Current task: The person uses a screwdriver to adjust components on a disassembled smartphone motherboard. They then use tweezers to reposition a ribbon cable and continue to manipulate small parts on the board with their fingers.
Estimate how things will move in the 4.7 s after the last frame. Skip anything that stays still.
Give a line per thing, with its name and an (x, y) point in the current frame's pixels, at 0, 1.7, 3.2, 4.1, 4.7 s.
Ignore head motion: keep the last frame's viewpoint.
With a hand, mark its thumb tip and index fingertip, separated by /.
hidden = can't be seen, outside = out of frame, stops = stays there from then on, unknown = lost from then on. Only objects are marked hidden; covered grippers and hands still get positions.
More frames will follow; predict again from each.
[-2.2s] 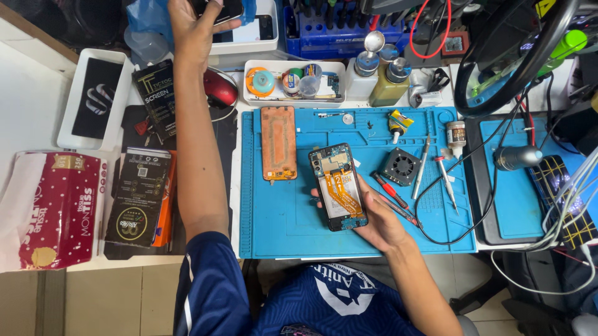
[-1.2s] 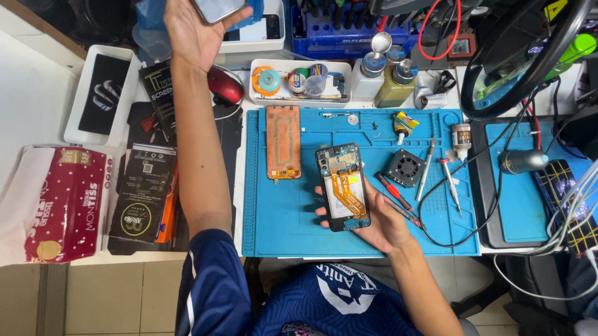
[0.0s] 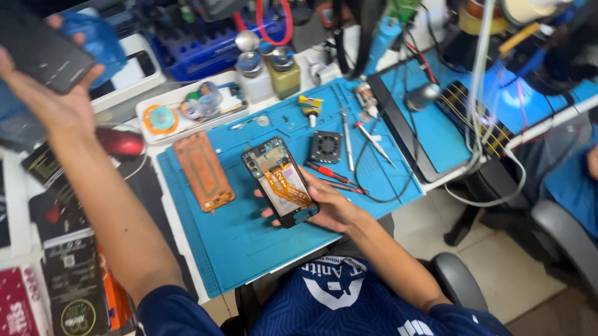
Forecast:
opened smartphone with exposed motherboard: (279, 182) (425, 175) (416, 173) stops
black smartphone: (42, 49) hidden (183, 64) stops
left hand: (2, 64)/(40, 25) (168, 93)/(161, 85) (409, 175)/(398, 152) (404, 173)/(394, 144) (404, 174)/(398, 150)
right hand: (314, 189)/(273, 162) (436, 168)/(424, 159) (417, 178)/(416, 166) (415, 176)/(415, 168) (418, 181)/(416, 170)

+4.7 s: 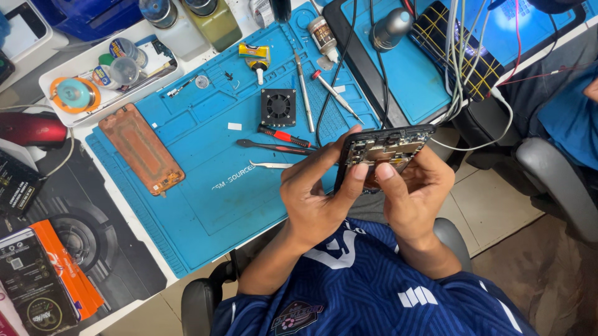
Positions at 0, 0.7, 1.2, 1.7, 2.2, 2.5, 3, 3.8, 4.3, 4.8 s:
opened smartphone with exposed motherboard: (382, 157) (386, 163) (381, 161) (383, 165) (376, 165) (368, 164) (371, 169) (344, 157) (339, 164) (339, 164)
left hand: (363, 163)/(353, 132) (365, 169)/(360, 136) (360, 167)/(352, 138) (360, 171)/(354, 142) (354, 174)/(344, 151) (347, 171)/(332, 147) (352, 178)/(335, 155) (343, 159)/(324, 135) (344, 152)/(334, 136) (340, 150)/(331, 134)
right hand: (384, 163)/(383, 148) (381, 167)/(389, 152) (375, 168)/(383, 150) (376, 171)/(385, 156) (368, 171)/(376, 154) (369, 172)/(369, 154) (371, 174)/(372, 157) (347, 174)/(349, 139) (342, 172)/(341, 133) (349, 172)/(355, 127)

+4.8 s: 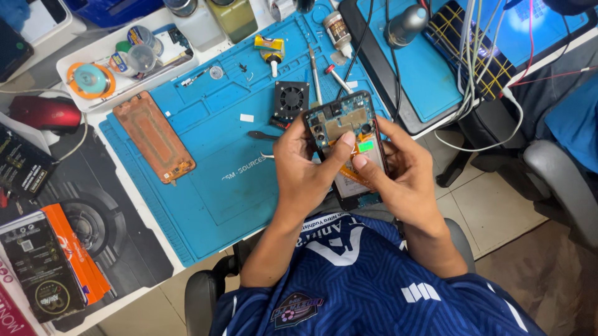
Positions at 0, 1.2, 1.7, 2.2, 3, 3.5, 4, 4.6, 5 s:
opened smartphone with exposed motherboard: (348, 150) (352, 150) (357, 161) (369, 167) (409, 178) (401, 186) (354, 200) (347, 178) (351, 169)
left hand: (350, 135)/(342, 120) (354, 141)/(342, 122) (362, 131)/(351, 121) (371, 136)/(365, 122) (304, 289)/(305, 281) (277, 316)/(288, 304) (351, 215)/(345, 180) (338, 179)/(340, 163) (330, 181)/(341, 158)
right hand: (357, 159)/(365, 115) (359, 165)/(368, 121) (362, 173)/(368, 131) (374, 180)/(381, 139) (420, 188)/(439, 144) (413, 197)/(430, 149) (368, 207)/(380, 158) (364, 178)/(365, 143) (358, 167)/(369, 141)

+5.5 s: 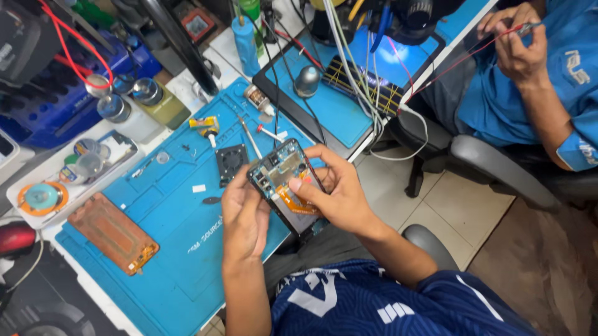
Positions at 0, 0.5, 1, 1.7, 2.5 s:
opened smartphone with exposed motherboard: (291, 189) (286, 183) (282, 176) (280, 182) (283, 185)
left hand: (250, 184)/(259, 172) (267, 183)/(262, 170) (275, 182)/(267, 175) (270, 179)/(264, 170) (278, 182)/(264, 175)

